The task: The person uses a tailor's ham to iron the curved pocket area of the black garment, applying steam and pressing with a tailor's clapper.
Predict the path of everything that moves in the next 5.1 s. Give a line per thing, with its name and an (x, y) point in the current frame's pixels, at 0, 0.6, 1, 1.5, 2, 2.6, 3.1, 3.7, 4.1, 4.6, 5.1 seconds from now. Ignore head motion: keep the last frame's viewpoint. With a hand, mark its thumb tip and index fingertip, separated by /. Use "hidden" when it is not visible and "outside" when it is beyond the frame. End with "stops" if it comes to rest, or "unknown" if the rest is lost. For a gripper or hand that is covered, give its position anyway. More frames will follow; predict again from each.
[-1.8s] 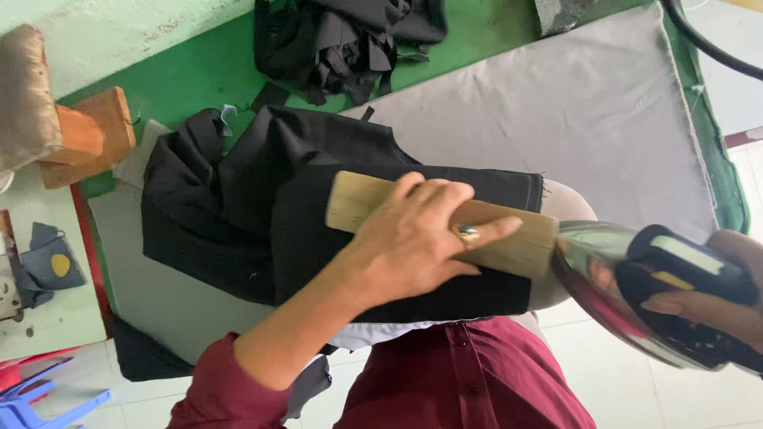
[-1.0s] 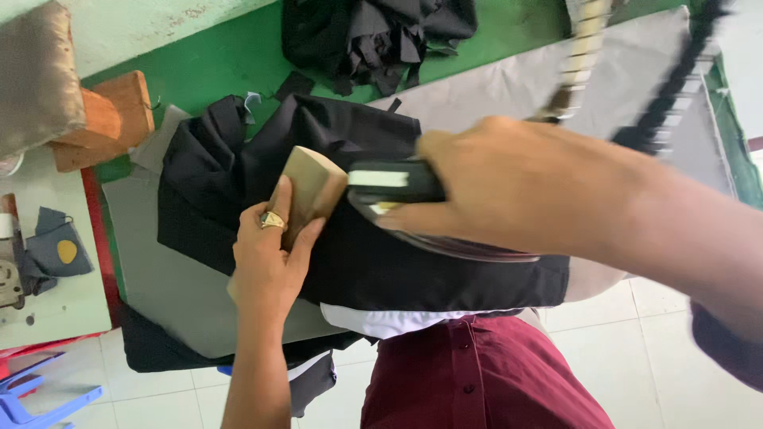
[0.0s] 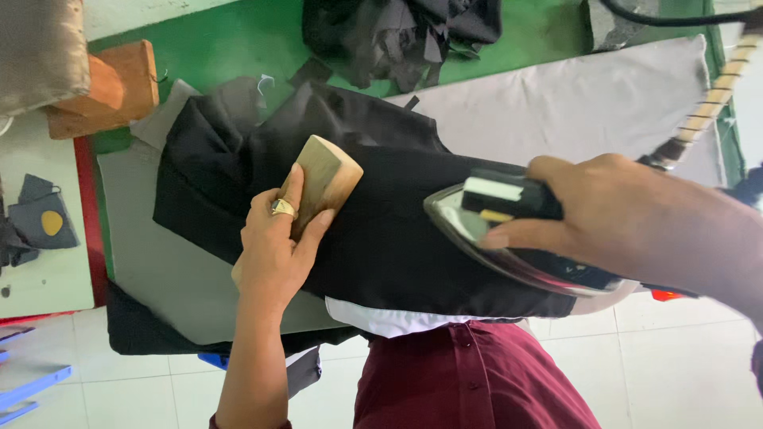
steam iron with black handle: (531, 244) (445, 235) (595, 263) (650, 268) (681, 274) (736, 124) (686, 74) (644, 79) (668, 76) stops
wooden tailor's clapper: (304, 205) (310, 198) (306, 203) (463, 212) (488, 201) (635, 227) (641, 214) (619, 216) (623, 233) (547, 197) (386, 185)
left hand: (327, 222)/(299, 176) (307, 211)/(296, 174) (326, 224)/(294, 168) (469, 272)/(534, 220) (489, 269)/(547, 217) (627, 262)/(671, 199) (642, 263)/(682, 200) (638, 246)/(700, 196) (694, 178)/(693, 202) (391, 209)/(368, 165) (271, 202)/(288, 161)
right hand: (480, 237)/(543, 226) (390, 254)/(447, 223) (578, 259)/(638, 246) (631, 242)/(702, 268) (655, 258)/(731, 275) (721, 67)/(756, 139) (671, 27)/outside (634, 109)/(673, 68) (641, 152)/(621, 124) (513, 230)/(518, 161) (399, 212)/(382, 146)

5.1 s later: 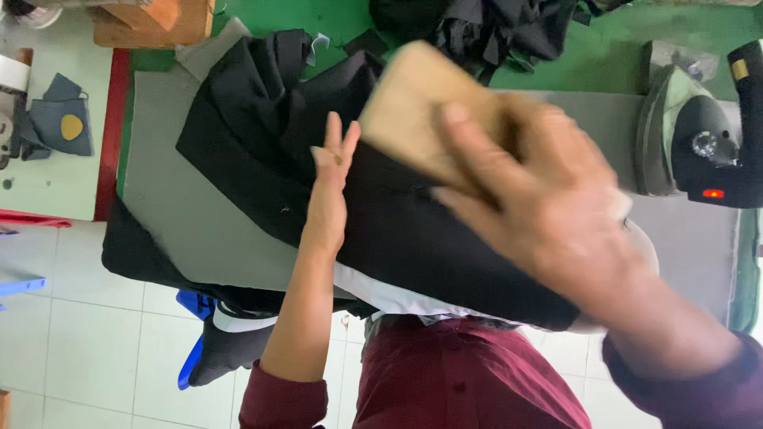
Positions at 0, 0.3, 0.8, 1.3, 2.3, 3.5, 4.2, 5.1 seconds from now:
wooden tailor's clapper: (477, 143) (476, 201) (655, 249) (659, 237) stops
black garment with white pocket strip: (376, 197) (376, 197) (397, 191) (395, 187) (396, 193) (390, 195) (396, 188) (399, 188)
left hand: (314, 154)/(335, 122) (349, 158)/(355, 136) (370, 152)/(356, 137) (365, 146)/(351, 161) (325, 175)/(328, 196) (320, 205)/(322, 222) (352, 173)/(340, 188) (447, 189)/(446, 141)
right hand: (443, 192)/(452, 120) (430, 237)/(412, 182) (628, 286)/(635, 240) (601, 214)/(599, 217) (641, 336)/(628, 336) (676, 316)/(654, 345) (486, 284)/(530, 208) (493, 270)/(522, 209)

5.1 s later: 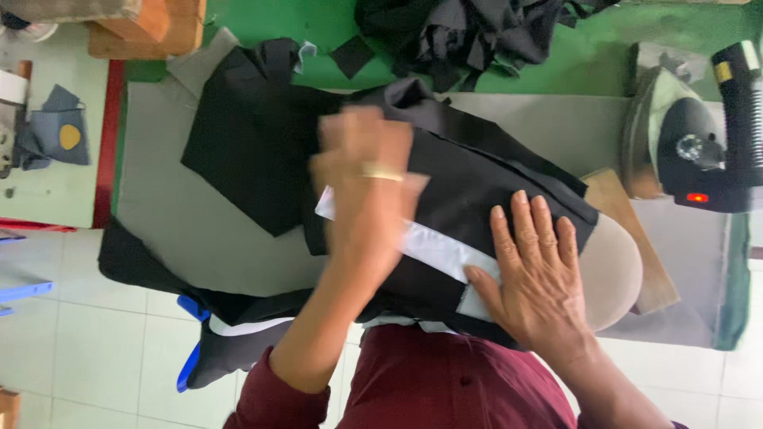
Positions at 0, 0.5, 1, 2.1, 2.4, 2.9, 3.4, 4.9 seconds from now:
steam iron with black handle: (694, 137) (694, 137) (687, 150) (433, 259) (470, 271) (583, 314) (637, 340) (311, 229)
black garment with white pocket strip: (387, 191) (370, 187) stops
left hand: (423, 195)/(416, 149) (437, 205)/(416, 154) (417, 214)/(403, 165) (284, 186)/(294, 194) (339, 196)/(309, 219) (331, 196)/(319, 214) (326, 196)/(318, 178) (212, 234)/(213, 214)

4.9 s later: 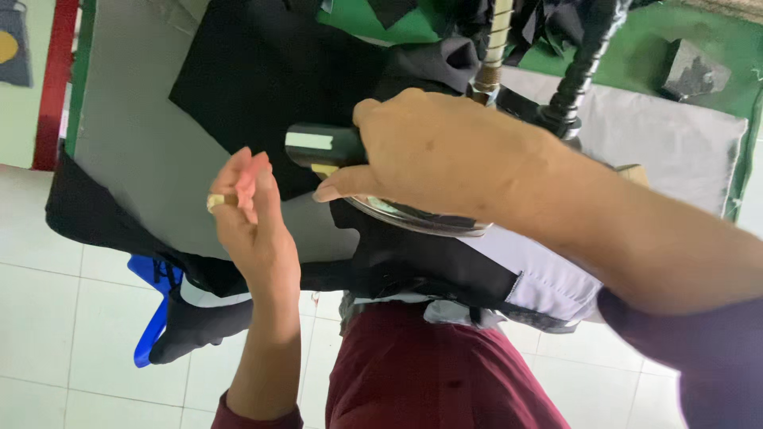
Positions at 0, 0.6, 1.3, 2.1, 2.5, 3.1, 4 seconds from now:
steam iron with black handle: (399, 191) (599, 268) (639, 312) (579, 290) (476, 226) (384, 148) (358, 144)
left hand: (265, 185)/(250, 161) (443, 277)/(417, 252) (447, 186)/(394, 142) (422, 192)/(389, 139) (343, 222)/(309, 179) (504, 297)/(492, 281) (440, 281)/(429, 267)
right hand: (316, 197)/(396, 166) (535, 256)/(611, 219) (609, 327)/(672, 278) (562, 341)/(624, 305) (409, 211)/(492, 166) (388, 77)/(297, 111) (261, 131)/(337, 102)

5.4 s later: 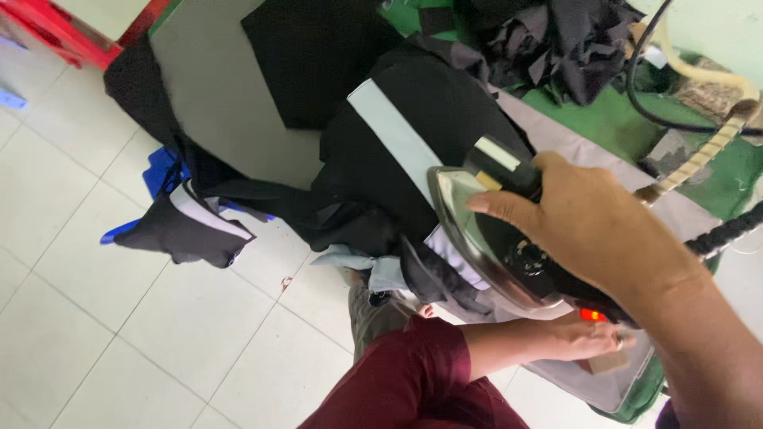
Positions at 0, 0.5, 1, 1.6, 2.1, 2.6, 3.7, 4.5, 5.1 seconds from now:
steam iron with black handle: (519, 238) (532, 242) (506, 227) (381, 97) (477, 226) (509, 319) (682, 269) (674, 213) (663, 227)
wooden tailor's clapper: (606, 352) (491, 298) (271, 196) (256, 84) (402, 52) (404, 109) (537, 265) (516, 245) (365, 89)
right hand: (473, 204)/(543, 210) (481, 203)/(540, 222) (482, 207)/(541, 216) (314, 76)/(381, 93) (441, 206)/(504, 242) (481, 329)/(535, 357) (721, 227)/(701, 295) (700, 181)/(746, 186) (634, 226)/(675, 229)

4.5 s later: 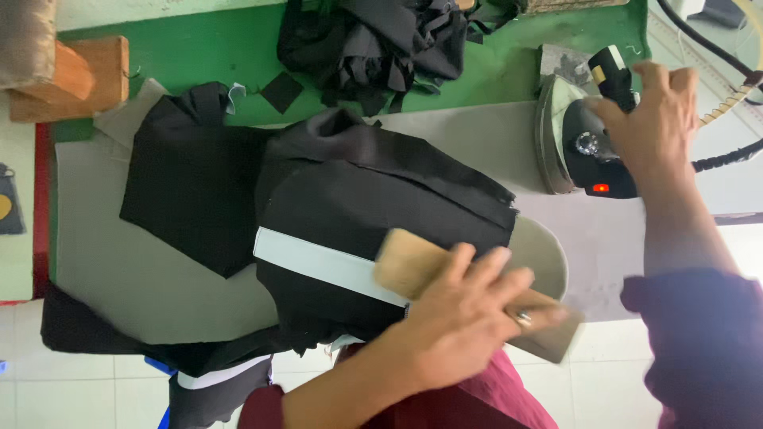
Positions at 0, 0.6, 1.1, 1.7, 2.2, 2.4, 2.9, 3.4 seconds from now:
wooden tailor's clapper: (477, 294) (257, 255) (127, 281) (133, 277) stops
black garment with white pocket strip: (316, 214) (316, 214) (316, 214) (320, 218) (359, 233) (363, 228) (373, 236) (366, 245)
left hand: (500, 325)/(561, 315) (301, 279)/(293, 226) (151, 260)/(106, 247) (325, 342)/(285, 361) (392, 394)/(369, 398) (383, 371)/(365, 378) (227, 267)/(253, 284) (213, 249)/(187, 238)
right hand: (591, 103)/(632, 81) (566, 153)/(601, 134) (591, 275)/(574, 278) (513, 210)/(520, 221) (601, 192)/(612, 188) (587, 264)/(600, 230) (611, 348)/(606, 363) (616, 260)/(586, 292)

